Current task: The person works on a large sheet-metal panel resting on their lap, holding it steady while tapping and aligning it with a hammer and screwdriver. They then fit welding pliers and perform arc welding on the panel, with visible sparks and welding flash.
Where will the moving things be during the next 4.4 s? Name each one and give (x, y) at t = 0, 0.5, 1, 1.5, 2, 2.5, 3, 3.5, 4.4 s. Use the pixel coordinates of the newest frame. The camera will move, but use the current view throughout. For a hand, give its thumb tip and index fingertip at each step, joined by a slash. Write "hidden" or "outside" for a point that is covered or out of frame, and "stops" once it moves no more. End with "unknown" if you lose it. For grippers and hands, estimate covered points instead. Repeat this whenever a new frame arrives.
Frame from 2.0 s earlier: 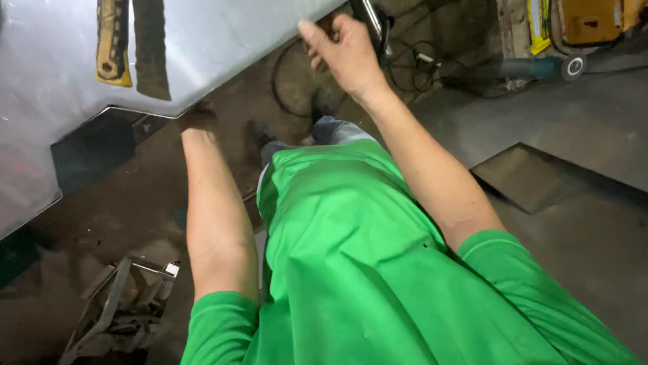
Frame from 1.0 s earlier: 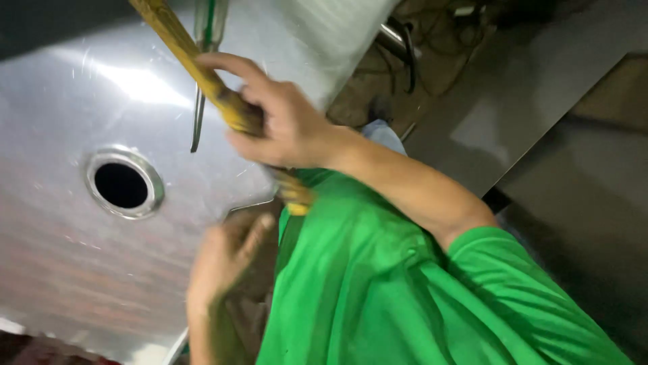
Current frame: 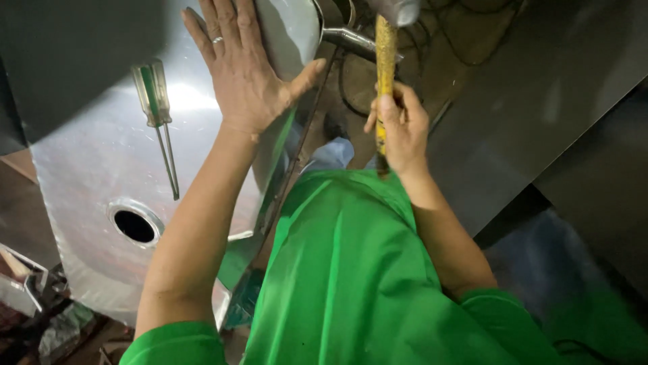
yellow-handled hammer: (386, 71) (378, 79) (384, 84) (379, 83) (379, 80) (372, 83) (435, 74) (414, 56) outside
left hand: (320, 64)/outside (322, 58)/outside (327, 67)/outside (322, 58)/outside (323, 56)/outside (321, 58)/outside (321, 55)/outside (303, 29)/outside (285, 2)/outside
right hand: (381, 95)/(377, 89) (353, 95)/(359, 87) (357, 104)/(364, 81) (352, 103)/(360, 93) (355, 101)/(363, 88) (347, 106)/(355, 94) (394, 90)/(410, 99) (389, 61)/(399, 58) (351, 18)/(363, 4)

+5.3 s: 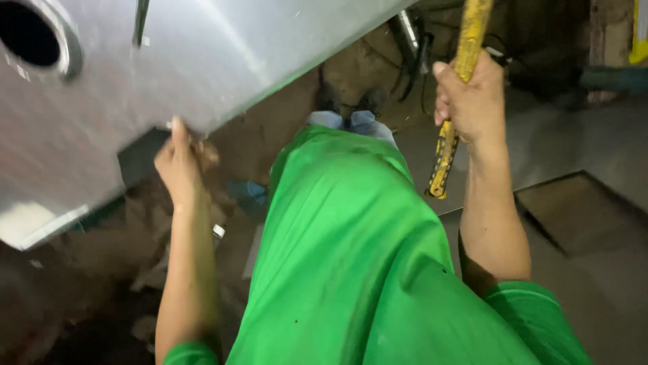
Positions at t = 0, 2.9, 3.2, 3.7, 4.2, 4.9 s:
yellow-handled hammer: (468, 56) (393, 25) stops
large sheet-metal panel with round hole: (137, 56) (128, 139) (124, 123) (132, 113) (133, 65) (147, 97)
left hand: (175, 121)/(193, 149) (173, 153)/(193, 160) (141, 149)/(157, 145) (158, 162)/(166, 154) (126, 142)/(136, 124) (129, 127)/(136, 112)
right hand: (438, 66)/(453, 72) (130, 131)/(146, 114) (97, 157)/(96, 135) (96, 170)/(90, 139) (246, 33)/(254, 24) (261, 120)/(250, 120)

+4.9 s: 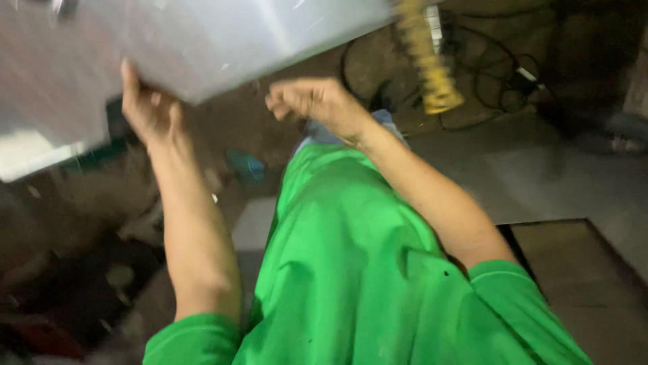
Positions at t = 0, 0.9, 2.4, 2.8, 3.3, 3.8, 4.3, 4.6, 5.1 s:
large sheet-metal panel with round hole: (152, 35) (121, 42) (251, 13) (240, 26) outside outside outside outside outside
black welding electrode holder: hidden hidden hidden (472, 40) (503, 10) outside outside outside outside
left hand: (121, 65)/(133, 49) (97, 100)/(116, 84) (314, 10)/(316, 1) (294, 10)/(299, 8) (311, 5)/outside outside/(309, 2) outside/(307, 6) outside/(311, 2) outside/(312, 2)
right hand: (291, 97)/(274, 94) (277, 25)/(283, 17) unknown

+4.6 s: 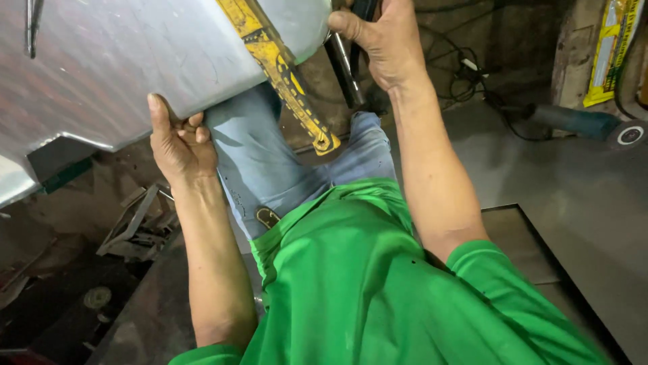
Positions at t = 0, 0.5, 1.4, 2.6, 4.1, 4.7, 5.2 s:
large sheet-metal panel with round hole: (111, 59) (111, 62) (115, 70) (110, 75) (105, 64) (96, 28) (96, 23)
black welding electrode holder: (364, 15) (405, 15) (388, 144) (387, 142) (401, 139) (400, 138) (422, 124)
left hand: (148, 101)/(168, 92) (145, 100)/(169, 93) (152, 99)/(178, 94) (150, 105)/(179, 100) (151, 105)/(177, 96) (154, 88)/(180, 75) (164, 82)/(189, 66)
right hand: (332, 23)/outside (372, 16)/(384, 2) (377, 174)/(386, 167) (376, 170)/(385, 164) (387, 172)/(395, 165) (386, 170)/(394, 161) (405, 163)/(411, 154)

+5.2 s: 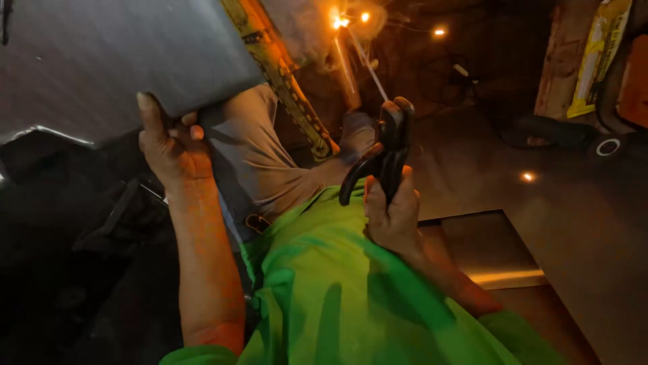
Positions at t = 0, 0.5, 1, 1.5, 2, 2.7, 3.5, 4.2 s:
yellow-handled hammer: (267, 57) (267, 57) (267, 57) (267, 57) (267, 57) (339, 94) (405, 128) (430, 125)
large sheet-metal panel with round hole: (99, 56) (104, 62) (123, 74) (128, 77) (101, 78) outside stops
black welding electrode holder: (391, 148) (398, 137) (400, 91) (391, 70) hidden hidden (356, 74) (356, 74)
left hand: (138, 101)/(168, 89) (130, 100)/(161, 93) (145, 108)/(177, 108) (160, 98)/(197, 114) (225, 126)/(247, 148) (259, 42)/(233, 16) (302, 8)/outside (338, 19)/(365, 12)
right hand: (373, 185)/(380, 176) (379, 168)/(374, 169) (414, 70)/(398, 79) (406, 51)/(403, 53) (426, 49)/(414, 49) (290, 33)/(315, 11) (382, 125)/(398, 138) (396, 126)/(406, 139)

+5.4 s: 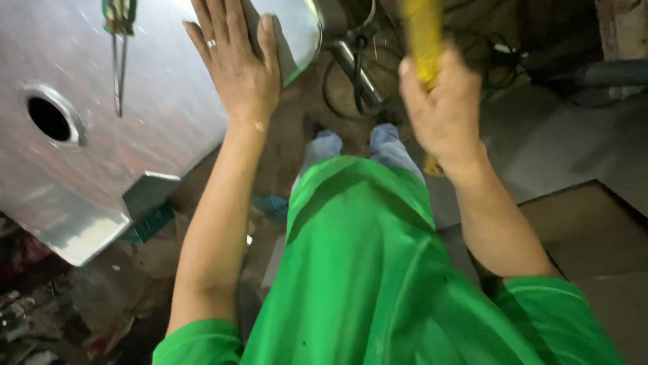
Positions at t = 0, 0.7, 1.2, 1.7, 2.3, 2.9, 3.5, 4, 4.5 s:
yellow-handled hammer: (425, 51) (379, 82) (371, 78) (344, 122) (332, 63) (331, 44) (332, 93) (330, 135) (316, 116)
left hand: (266, 16)/outside (264, 14)/outside (256, 12)/outside (275, 24)/(267, 14) (200, 10)/outside (213, 11)/outside outside unknown
right hand: (404, 60)/(418, 68) (378, 99)/(398, 98) (372, 83)/(391, 84) (349, 90)/(360, 101) (335, 80)/(346, 77) (333, 62)/(351, 56) (325, 100)/(342, 97) (324, 106)/(339, 107) (313, 108)/(329, 113)

